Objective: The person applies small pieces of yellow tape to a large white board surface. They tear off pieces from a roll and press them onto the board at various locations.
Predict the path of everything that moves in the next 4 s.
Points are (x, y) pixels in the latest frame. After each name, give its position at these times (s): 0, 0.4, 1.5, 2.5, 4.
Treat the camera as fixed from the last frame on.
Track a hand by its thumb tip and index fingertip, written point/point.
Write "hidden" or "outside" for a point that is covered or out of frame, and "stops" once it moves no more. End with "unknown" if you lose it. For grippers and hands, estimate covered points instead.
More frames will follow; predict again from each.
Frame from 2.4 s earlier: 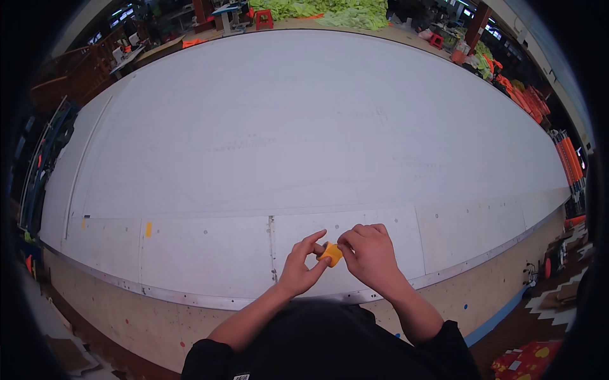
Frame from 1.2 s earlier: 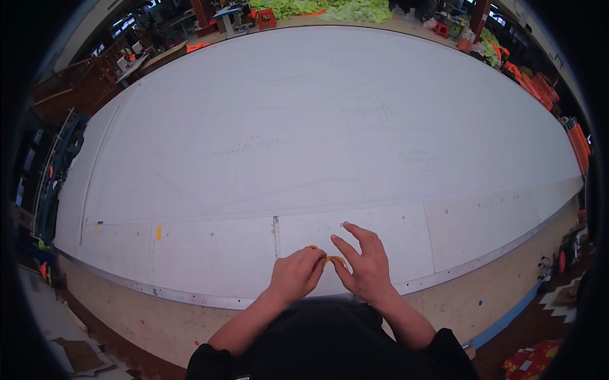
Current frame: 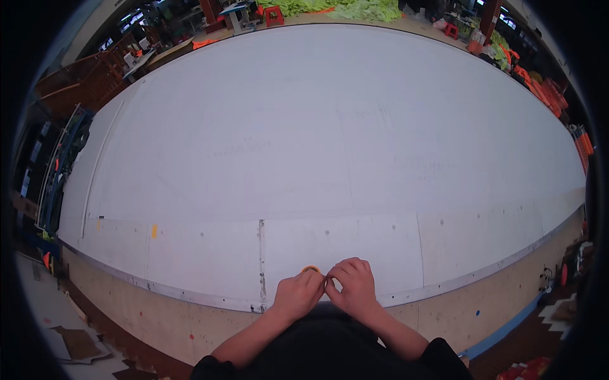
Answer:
yellow tape roll: (310, 271) (298, 262) (290, 279) (302, 271) (340, 296)
yellow tape piece: (323, 271) (327, 271) (334, 233) (325, 238) (389, 278)
left hand: (323, 283)/(321, 280) (309, 274)/(307, 271) (293, 273)/(291, 260) (317, 264)/(321, 238) (335, 295)/(341, 287)
right hand: (332, 279)/(331, 276) (325, 272)/(326, 264) (335, 233)/(342, 236) (326, 239)/(332, 241) (387, 281)/(391, 281)

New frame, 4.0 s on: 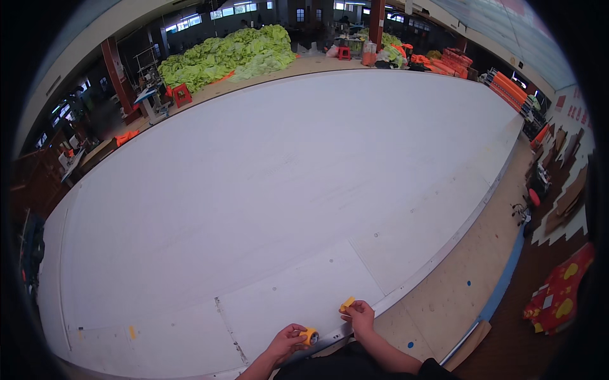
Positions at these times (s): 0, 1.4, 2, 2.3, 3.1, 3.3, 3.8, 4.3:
yellow tape roll: (309, 336) (428, 235) (392, 265) (381, 275) (305, 309) (296, 314) (294, 305) (310, 275)
yellow tape piece: (347, 304) (439, 244) (409, 265) (397, 278) (318, 317) (312, 322) (309, 315) (329, 290)
left hand: (304, 337)/(306, 328) (435, 241)/(430, 244) (403, 267)/(399, 269) (392, 277)/(388, 280) (314, 313)/(312, 315) (306, 318)/(304, 320) (306, 311)/(302, 312) (325, 286)/(321, 284)
right hand: (347, 307)/(350, 305) (445, 252)/(444, 248) (421, 266)/(418, 263) (410, 282)/(407, 278) (326, 321)/(316, 311) (319, 324)/(312, 317) (317, 320)/(314, 317) (339, 292)/(336, 292)

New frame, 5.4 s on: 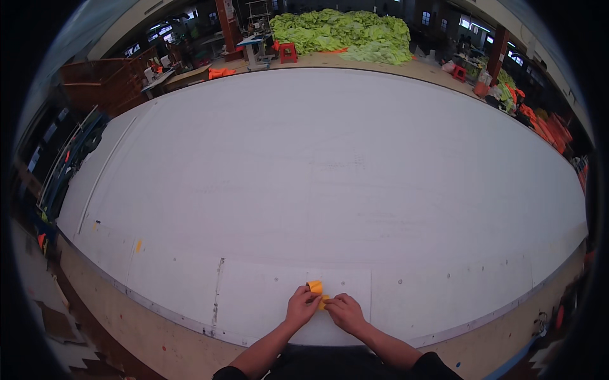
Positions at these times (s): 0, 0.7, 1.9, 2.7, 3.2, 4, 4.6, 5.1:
yellow tape roll: (314, 287) (299, 279) (281, 268) (279, 264) (289, 263) (301, 261) stops
yellow tape piece: (324, 302) (307, 298) (291, 287) (281, 284) (292, 283) (308, 283) stops
left hand: (321, 298)/(318, 296) (306, 295)/(305, 293) (288, 287)/(289, 284) (283, 284)/(284, 280) (292, 284)/(294, 280) (305, 283)/(306, 279) unknown
right hand: (331, 309)/(328, 307) (314, 306)/(310, 303) (294, 300)/(291, 295) (289, 297)/(286, 292) (298, 296)/(295, 291) (311, 294)/(309, 291) stops

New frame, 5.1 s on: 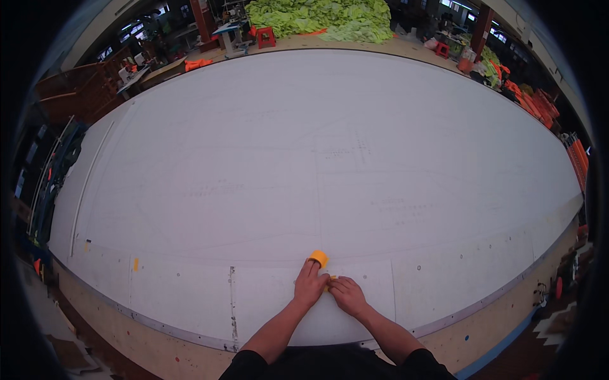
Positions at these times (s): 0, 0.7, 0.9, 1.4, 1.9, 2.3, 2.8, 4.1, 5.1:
yellow tape roll: (318, 258) (316, 258) (316, 259) (310, 256) (308, 256) (271, 279) (306, 315) hidden hidden
yellow tape piece: hidden hidden hidden hidden hidden hidden hidden (466, 374) (528, 303)
left hand: (326, 280)/(326, 277) (325, 279)/(326, 275) (325, 279)/(324, 276) (321, 277)/(321, 273) (320, 274)/(318, 263) (284, 295)/(281, 281) (304, 323)/(308, 322) (463, 379)/(467, 372) (523, 302)/(523, 299)
right hand: (333, 292)/(330, 289) (335, 291)/(331, 288) (334, 292)/(330, 288) (330, 291)/(327, 286) (332, 295)/(327, 288) (311, 297)/(322, 271) (320, 325)/(323, 309) (473, 371)/(476, 365) (529, 301)/(531, 296)

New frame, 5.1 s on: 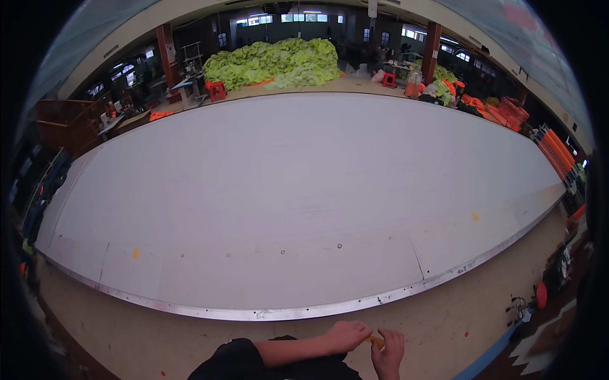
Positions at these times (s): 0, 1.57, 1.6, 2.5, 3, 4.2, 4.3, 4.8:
yellow tape roll: hidden hidden hidden (397, 274) (383, 270) (375, 258) (378, 256) (387, 255)
yellow tape piece: (377, 341) (431, 262) (432, 263) (405, 258) (390, 264) (383, 253) (385, 253) (395, 252)
left hand: (364, 338)/(366, 334) (425, 263)/(424, 262) (425, 264)/(424, 262) (408, 254)/(395, 258) (389, 254)/(383, 256) (380, 246)/(377, 247) (383, 246)/(379, 247) (391, 245)/(388, 245)
right hand: (376, 339)/(380, 331) (437, 261)/(437, 259) (438, 262)/(437, 260) (403, 255)/(404, 261) (393, 267)/(392, 267) (384, 258)/(389, 258) (387, 257)/(392, 257) (397, 256)/(401, 257)

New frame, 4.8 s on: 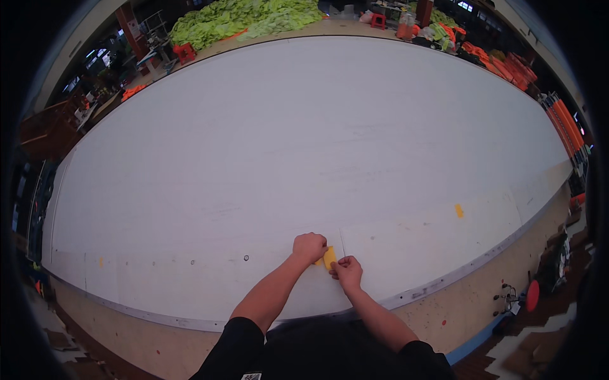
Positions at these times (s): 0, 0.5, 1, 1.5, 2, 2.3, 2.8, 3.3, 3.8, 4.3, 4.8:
left hand: (325, 249)/(322, 248) (332, 245)/(328, 244) (333, 244)/(329, 243) (336, 243)/(331, 243) (337, 243)/(331, 243) (337, 242)/(331, 243) (336, 243)/(331, 242) (331, 242)/(328, 243) (327, 243)/(327, 243) (332, 242)/(326, 242) (327, 243)/(323, 243)

